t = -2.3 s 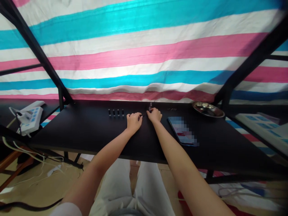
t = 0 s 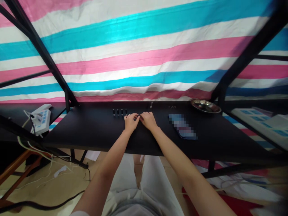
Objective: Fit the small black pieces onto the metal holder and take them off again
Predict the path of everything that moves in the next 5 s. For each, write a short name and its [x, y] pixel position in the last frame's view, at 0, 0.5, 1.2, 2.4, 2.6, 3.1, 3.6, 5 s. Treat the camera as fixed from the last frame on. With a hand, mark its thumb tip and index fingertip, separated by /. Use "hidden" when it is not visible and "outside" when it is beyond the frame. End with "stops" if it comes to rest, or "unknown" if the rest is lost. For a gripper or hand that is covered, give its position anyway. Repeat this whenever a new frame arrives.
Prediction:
small black piece with silver end: [151, 105] [151, 105] [151, 104] [144, 105] [144, 105] [142, 106] [137, 110] [136, 111]
small black piece with silver end: [140, 115] [132, 112] stops
left hand: [139, 117]/[138, 115] [116, 117]/[117, 118] [115, 117]/[117, 118] [139, 104]/[139, 102] [137, 102]/[137, 100] [139, 107]/[139, 106] [124, 109]/[125, 110] unknown
right hand: [140, 117]/[139, 117] [131, 115]/[132, 115] [150, 110]/[153, 108] [144, 108]/[143, 107] [144, 108]/[143, 106] [144, 108]/[143, 105] [135, 113]/[137, 113] [144, 122]/[144, 118]

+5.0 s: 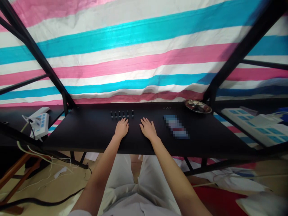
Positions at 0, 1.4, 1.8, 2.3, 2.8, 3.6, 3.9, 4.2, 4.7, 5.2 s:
small black piece with silver end: [133, 113] [133, 113] [133, 113] [133, 112] [135, 112] [136, 111] [138, 112] [137, 116] [140, 115] [149, 103]
right hand: [141, 124]/[140, 119] [137, 120]/[138, 115] [132, 116]/[133, 115] [135, 115]/[134, 114] [138, 112]/[139, 113] [142, 112]/[143, 113] [141, 115]/[141, 115] [139, 118]/[138, 118] [141, 117]/[142, 117] [146, 107]/[147, 108]

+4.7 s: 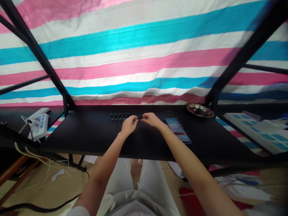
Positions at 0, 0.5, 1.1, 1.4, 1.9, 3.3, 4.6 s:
small black piece with silver end: [141, 118] [150, 106] [150, 107] [151, 107] [150, 108] hidden hidden
small black piece with silver end: [128, 115] [128, 115] [128, 115] [128, 115] [128, 115] [133, 113] [141, 109]
left hand: [137, 121]/[138, 119] [134, 122]/[136, 122] [135, 124]/[137, 124] [135, 124]/[137, 125] [135, 124]/[136, 124] [132, 113]/[132, 112] [132, 114]/[131, 114]
right hand: [142, 120]/[143, 120] [147, 110]/[148, 110] [147, 112]/[148, 112] [148, 112]/[148, 112] [149, 114]/[151, 111] [136, 114]/[135, 114] [147, 106]/[146, 109]

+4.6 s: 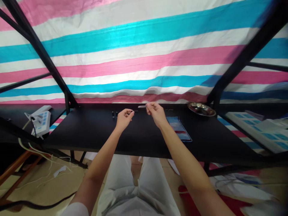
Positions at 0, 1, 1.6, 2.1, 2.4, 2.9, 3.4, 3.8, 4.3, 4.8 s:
small black piece with silver end: [142, 107] [138, 118] [149, 111] [149, 108] stops
small black piece with silver end: [125, 114] [125, 114] [125, 114] [125, 114] [125, 114] [125, 114] [125, 114] [126, 116] [127, 115] [135, 113]
left hand: [134, 111]/[132, 112] [139, 119]/[140, 117] [137, 122]/[137, 124] [137, 122]/[138, 125] [137, 122]/[137, 125] [137, 122]/[137, 125] [136, 122]/[137, 125] [130, 119]/[127, 113] [128, 116]/[123, 109] [132, 114]/[132, 113]
right hand: [148, 104]/[147, 107] [138, 121]/[140, 123] [149, 113]/[149, 114] [147, 111]/[148, 111] [147, 111]/[148, 111] [149, 112]/[148, 111] [150, 112]/[150, 111] [150, 112]/[150, 111] [145, 115]/[143, 114] [143, 113]/[142, 111]

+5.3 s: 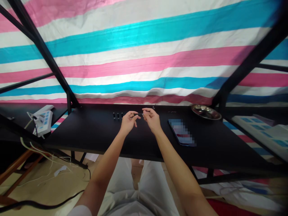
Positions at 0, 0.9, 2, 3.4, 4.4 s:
small black piece with silver end: [139, 115] [137, 118] [150, 113] stops
small black piece with silver end: [122, 115] [122, 115] [122, 115] [123, 115] [136, 119]
left hand: [139, 115]/[138, 114] [138, 118]/[137, 118] [135, 124]/[136, 125] [124, 117]/[120, 110] [136, 121]/[135, 119]
right hand: [143, 111]/[142, 110] [139, 119]/[137, 118] [149, 115]/[149, 116] [147, 115]/[147, 116] [141, 117]/[140, 115]

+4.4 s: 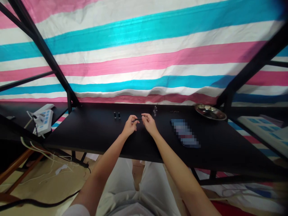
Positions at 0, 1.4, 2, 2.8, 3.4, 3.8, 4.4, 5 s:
small black piece with silver end: [138, 119] [137, 120] [142, 120] [154, 116] stops
small black piece with silver end: [119, 115] [119, 115] [119, 115] [119, 115] [119, 115] [119, 114] [128, 121] [138, 122]
left hand: [138, 121]/[136, 119] [137, 119]/[135, 119] [136, 123]/[136, 119] [135, 124]/[138, 123] [135, 123]/[137, 122] [124, 118]/[115, 111] [129, 116]/[128, 116] [138, 120]/[137, 120]
right hand: [143, 117]/[142, 115] [139, 121]/[137, 120] [142, 120]/[143, 122] [153, 117]/[153, 117] [155, 118]/[155, 117] [149, 119]/[148, 121] [143, 122]/[143, 125] [144, 119]/[143, 119]

